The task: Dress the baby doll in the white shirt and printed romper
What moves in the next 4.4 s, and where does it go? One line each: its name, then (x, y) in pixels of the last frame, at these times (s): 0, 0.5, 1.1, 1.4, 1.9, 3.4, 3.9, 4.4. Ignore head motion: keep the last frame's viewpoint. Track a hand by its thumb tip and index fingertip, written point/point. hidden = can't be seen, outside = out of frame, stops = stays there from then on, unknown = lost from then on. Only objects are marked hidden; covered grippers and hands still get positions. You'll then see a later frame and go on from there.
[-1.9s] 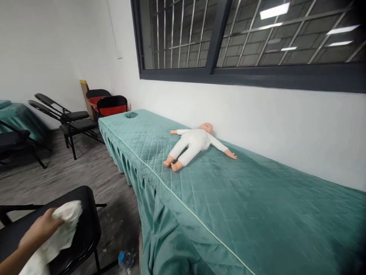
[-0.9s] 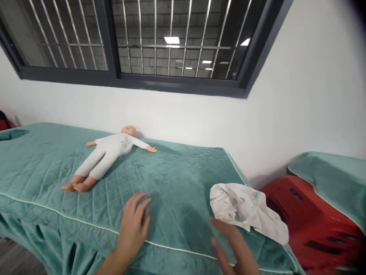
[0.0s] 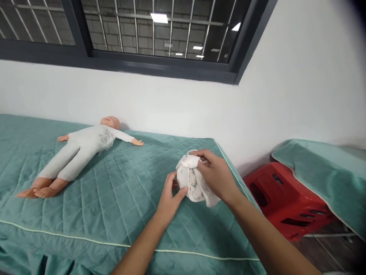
white printed baby shirt: (193, 180) (197, 195) (183, 186) (187, 191) (186, 191) (164, 189) (164, 181) (166, 172)
printed romper pants: hidden hidden (192, 190) (265, 186) (242, 207) stops
left hand: (187, 187)/(181, 173) (171, 178)/(173, 175) (163, 173)/(166, 171) (163, 173)/(165, 172) (175, 166)/(175, 169) (148, 165)/(150, 162) (157, 160)/(155, 150) (160, 154)/(157, 146)
right hand: (197, 161)/(190, 157) (195, 163)/(186, 165) (199, 199)/(195, 186) (260, 185)/(265, 174) (226, 207)/(224, 183) (182, 167)/(180, 160) (176, 166)/(181, 155) (175, 158)/(181, 149)

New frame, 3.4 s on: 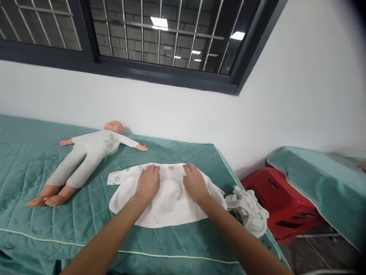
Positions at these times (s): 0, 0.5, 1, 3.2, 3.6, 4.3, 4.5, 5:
baby doll: (95, 146) (95, 146) (95, 146) (172, 165) (174, 164) (173, 171) (179, 171) (187, 176)
white printed baby shirt: (170, 195) (169, 186) (171, 177) (197, 181) (197, 181) (149, 176) (154, 177) (156, 176)
left hand: (155, 172)/(156, 168) (163, 166)/(160, 156) (165, 159)/(161, 152) (161, 167)/(161, 162) (156, 165)/(156, 161) (143, 157)/(143, 160) (140, 156)/(141, 158) (138, 154)/(139, 157)
right hand: (188, 174)/(185, 166) (181, 172)/(185, 161) (179, 163)/(184, 155) (176, 140)/(190, 136) (178, 142)/(183, 137) (152, 153)/(152, 149) (154, 155)/(154, 150) (160, 159)/(163, 156)

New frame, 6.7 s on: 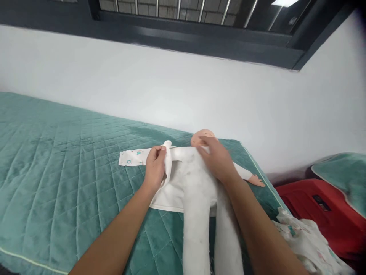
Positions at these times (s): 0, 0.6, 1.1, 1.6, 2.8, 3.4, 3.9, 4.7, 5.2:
baby doll: (200, 180) (198, 174) (183, 171) (184, 172) (179, 168) (179, 167) (177, 166) (176, 161) (177, 160)
white printed baby shirt: (168, 183) (164, 181) (175, 165) (175, 170) hidden (208, 188) (210, 178) (219, 175) (208, 173)
left hand: (164, 147)/(166, 151) (176, 138)/(176, 143) (189, 142)/(189, 149) (165, 199)/(163, 184) (221, 166)/(228, 164) (221, 160)/(224, 156) (218, 167)/(220, 163) (215, 167)/(217, 165) (217, 163)/(217, 162)
right hand: (200, 146)/(200, 138) (224, 161)/(222, 156) (207, 170)/(204, 155) (204, 169)/(202, 155) unknown

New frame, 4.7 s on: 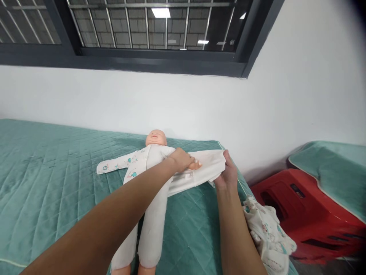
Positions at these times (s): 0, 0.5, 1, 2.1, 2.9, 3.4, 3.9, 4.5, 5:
baby doll: (153, 164) (155, 164) (156, 180) (156, 180) (156, 180) (156, 180) (156, 180) (163, 171) (155, 170)
white printed baby shirt: (192, 173) (178, 171) (162, 169) (151, 170) (151, 172) (156, 170) (158, 169) (167, 162) (167, 162)
left hand: (187, 166)/(190, 164) (188, 162)/(189, 162) (172, 146)/(169, 145) (120, 199)/(124, 190) (117, 206)/(123, 198) (116, 207)/(123, 203) (115, 186)/(120, 181) (149, 149)/(157, 151) (128, 146)/(134, 144)

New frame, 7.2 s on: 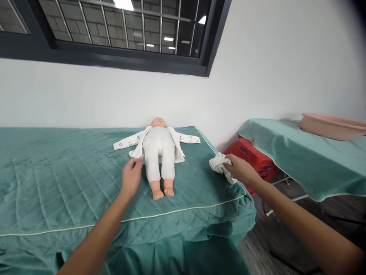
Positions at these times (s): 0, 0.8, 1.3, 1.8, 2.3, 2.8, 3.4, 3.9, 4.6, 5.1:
printed romper pants: (222, 166) (191, 190) (156, 181) (160, 233) (167, 223) (169, 195) (95, 238) (128, 173) (148, 172) (154, 181)
left hand: (143, 158)/(143, 167) (137, 163)/(131, 147) (155, 207)/(153, 189) (173, 151)/(179, 149) (182, 212)/(178, 205) (164, 167)/(172, 168) unknown
right hand: (223, 163)/(222, 158) (194, 136)/(191, 135) (193, 142)/(185, 140) (187, 192)/(169, 197) (188, 153)/(179, 155) (191, 141)/(180, 130) (177, 82)/(171, 107) (148, 127)/(150, 134) (157, 138)/(155, 142) (162, 158)/(156, 160)

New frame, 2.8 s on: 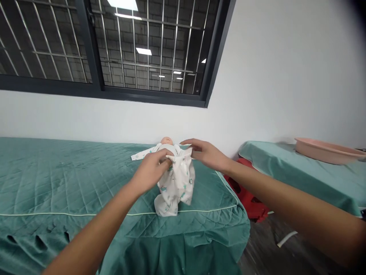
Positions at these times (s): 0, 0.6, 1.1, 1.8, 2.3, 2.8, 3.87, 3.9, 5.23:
printed romper pants: (176, 180) (158, 170) (160, 158) (164, 165) (166, 173) (171, 181) (168, 197) (168, 198) (171, 177)
left hand: (174, 163)/(178, 165) (156, 121)/(154, 125) (165, 130)/(163, 136) (163, 143)/(167, 144) (173, 158)/(175, 157) (174, 175)/(177, 170) (173, 184)/(173, 185) (173, 186)/(173, 186) (177, 160)/(176, 162)
right hand: (189, 151)/(183, 146) (182, 129)/(179, 135) (169, 143)/(168, 146) (170, 150)/(168, 152) (172, 162)/(167, 165) (176, 157)/(170, 161) (174, 189)/(171, 191) (174, 190)/(171, 192) (184, 167)/(180, 167)

